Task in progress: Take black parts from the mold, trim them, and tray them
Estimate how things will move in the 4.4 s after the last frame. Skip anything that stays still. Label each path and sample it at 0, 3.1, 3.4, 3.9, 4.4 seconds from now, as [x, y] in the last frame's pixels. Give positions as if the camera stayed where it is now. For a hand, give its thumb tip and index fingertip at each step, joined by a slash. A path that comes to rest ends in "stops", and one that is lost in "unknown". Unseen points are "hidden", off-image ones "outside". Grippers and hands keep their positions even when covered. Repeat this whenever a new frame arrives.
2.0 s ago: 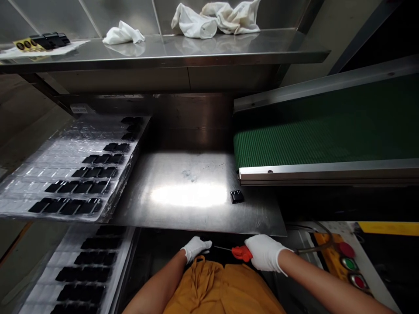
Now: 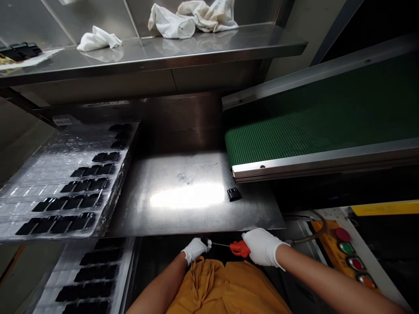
left hand: [213, 249]/[210, 245] [210, 232]/[210, 236] [214, 253]/[213, 248] [214, 250]/[213, 246] [212, 237]/[207, 239]

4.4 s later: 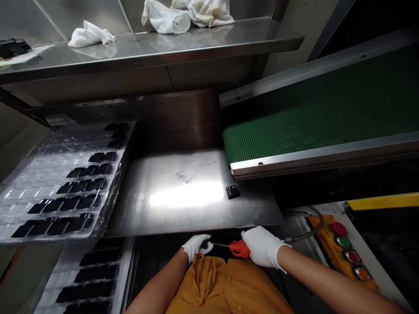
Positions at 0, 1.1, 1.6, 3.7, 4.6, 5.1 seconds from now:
red air blow gun: [239, 249] [238, 247] [239, 248] [243, 247] [316, 152] [304, 156]
black plastic part: [205, 244] [204, 242] [206, 244] [197, 246] [213, 228] [225, 228]
left hand: [211, 235]/[207, 237] [205, 230]/[206, 231] [209, 229]/[211, 231] [205, 234]/[200, 241] [207, 227]/[209, 214] [225, 238]/[218, 212]
right hand: [254, 255]/[248, 247] [251, 253]/[246, 246] [252, 253]/[248, 245] [254, 249]/[244, 237] [295, 159]/[311, 154] [286, 169]/[313, 147]

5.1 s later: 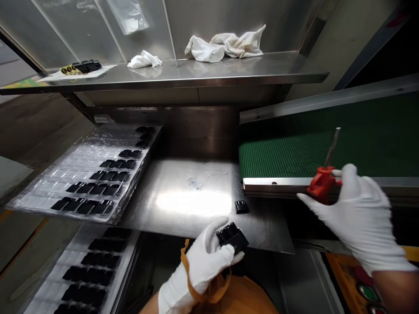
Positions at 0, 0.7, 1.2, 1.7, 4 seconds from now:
black plastic part: [232, 238] [226, 237] [223, 231] [211, 233] hidden
left hand: [233, 247]/[227, 221] [232, 244]/[222, 213] [216, 238]/[220, 217] [192, 228]/[216, 225] unknown
right hand: [302, 193]/[335, 175] [235, 241]/[232, 233] [231, 247]/[225, 232] [216, 251]/[203, 248] [221, 222]/[221, 225]

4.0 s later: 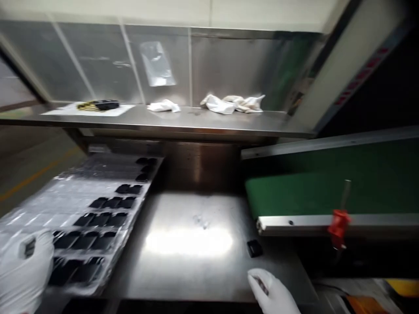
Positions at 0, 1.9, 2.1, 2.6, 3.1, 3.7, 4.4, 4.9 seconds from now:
red air blow gun: [339, 226] outside outside outside outside outside outside outside
black plastic part: [255, 248] outside outside outside outside outside outside outside
right hand: [256, 276]/[253, 280] outside outside outside outside outside outside outside

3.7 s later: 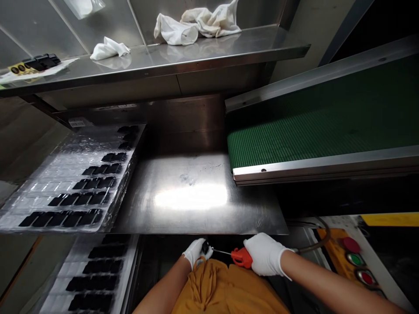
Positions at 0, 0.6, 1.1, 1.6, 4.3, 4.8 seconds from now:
left hand: [208, 237]/[206, 240] [212, 236]/[211, 242] [207, 240]/[204, 237] [206, 238]/[203, 236] [211, 238]/[207, 239] [201, 233]/[197, 235]

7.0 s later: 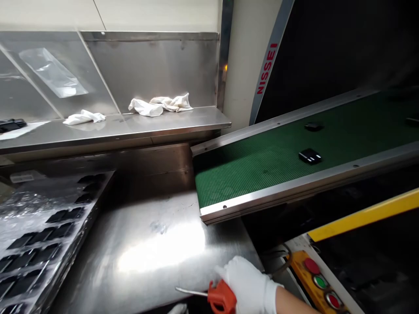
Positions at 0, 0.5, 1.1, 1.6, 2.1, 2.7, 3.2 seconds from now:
red air blow gun: [221, 297] [260, 189] [252, 204] [254, 204] [254, 204] hidden hidden
black plastic part: outside outside [187, 299] outside outside outside outside
right hand: [233, 308]/[227, 287] [253, 194]/[254, 182] [249, 216]/[260, 203] [239, 300]/[231, 298] [228, 309]/outside outside outside

